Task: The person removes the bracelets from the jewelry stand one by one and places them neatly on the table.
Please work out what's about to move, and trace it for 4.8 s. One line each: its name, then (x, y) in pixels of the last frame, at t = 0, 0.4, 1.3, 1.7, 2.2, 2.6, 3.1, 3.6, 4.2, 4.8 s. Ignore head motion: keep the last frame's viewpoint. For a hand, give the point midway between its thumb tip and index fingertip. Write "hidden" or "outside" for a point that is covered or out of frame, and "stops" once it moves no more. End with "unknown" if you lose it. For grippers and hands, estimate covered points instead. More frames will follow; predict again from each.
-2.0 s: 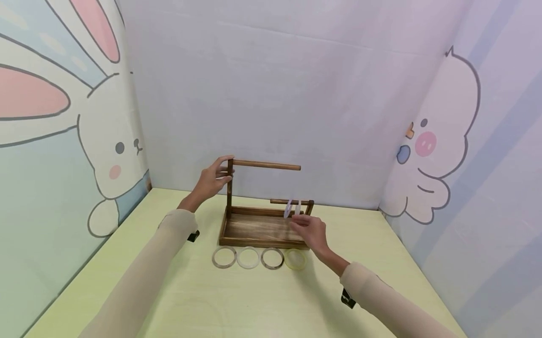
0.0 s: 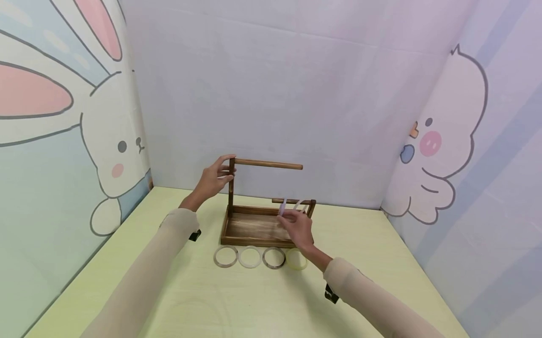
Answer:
lavender bangle bracelet: (283, 207) (278, 207) (270, 206) (265, 211) (258, 221) (252, 233) (244, 246) (240, 258) (238, 268) (237, 275)
right hand: (278, 218) (274, 218) (272, 215) (270, 216) (265, 224) (261, 235) (253, 249) (249, 260) (246, 269) (246, 274)

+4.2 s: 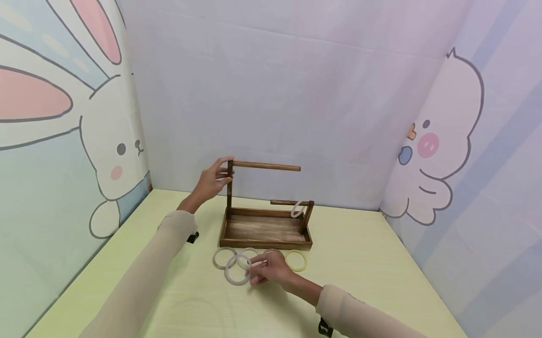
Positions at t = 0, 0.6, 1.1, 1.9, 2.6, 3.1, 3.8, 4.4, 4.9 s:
right hand: (246, 271) (246, 276) (247, 275) (247, 275) (248, 276) (260, 263) (276, 247) (289, 233) (295, 221)

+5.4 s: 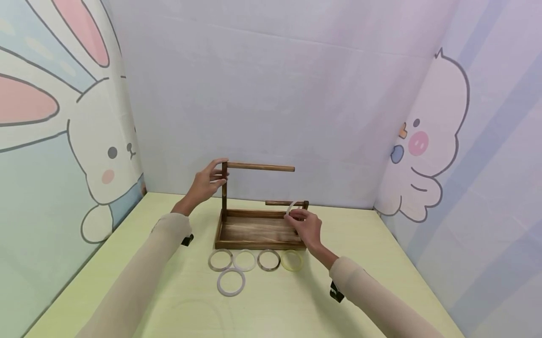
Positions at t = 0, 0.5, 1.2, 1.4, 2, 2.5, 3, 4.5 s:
white bangle bracelet: (292, 210) (291, 210) (289, 209) (287, 209) (281, 208) (269, 208) (265, 209) (263, 233)
right hand: (288, 217) (286, 217) (283, 215) (282, 215) (280, 213) (276, 214) (272, 214) (272, 237)

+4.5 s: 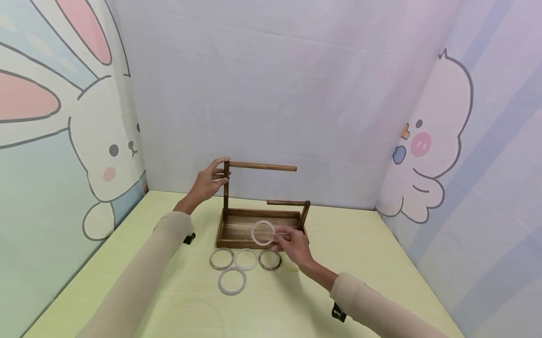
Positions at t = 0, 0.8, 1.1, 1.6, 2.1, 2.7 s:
white bangle bracelet: (263, 233) (259, 263) (258, 274) (258, 279) stops
right hand: (272, 237) (270, 266) (269, 274) (269, 281) stops

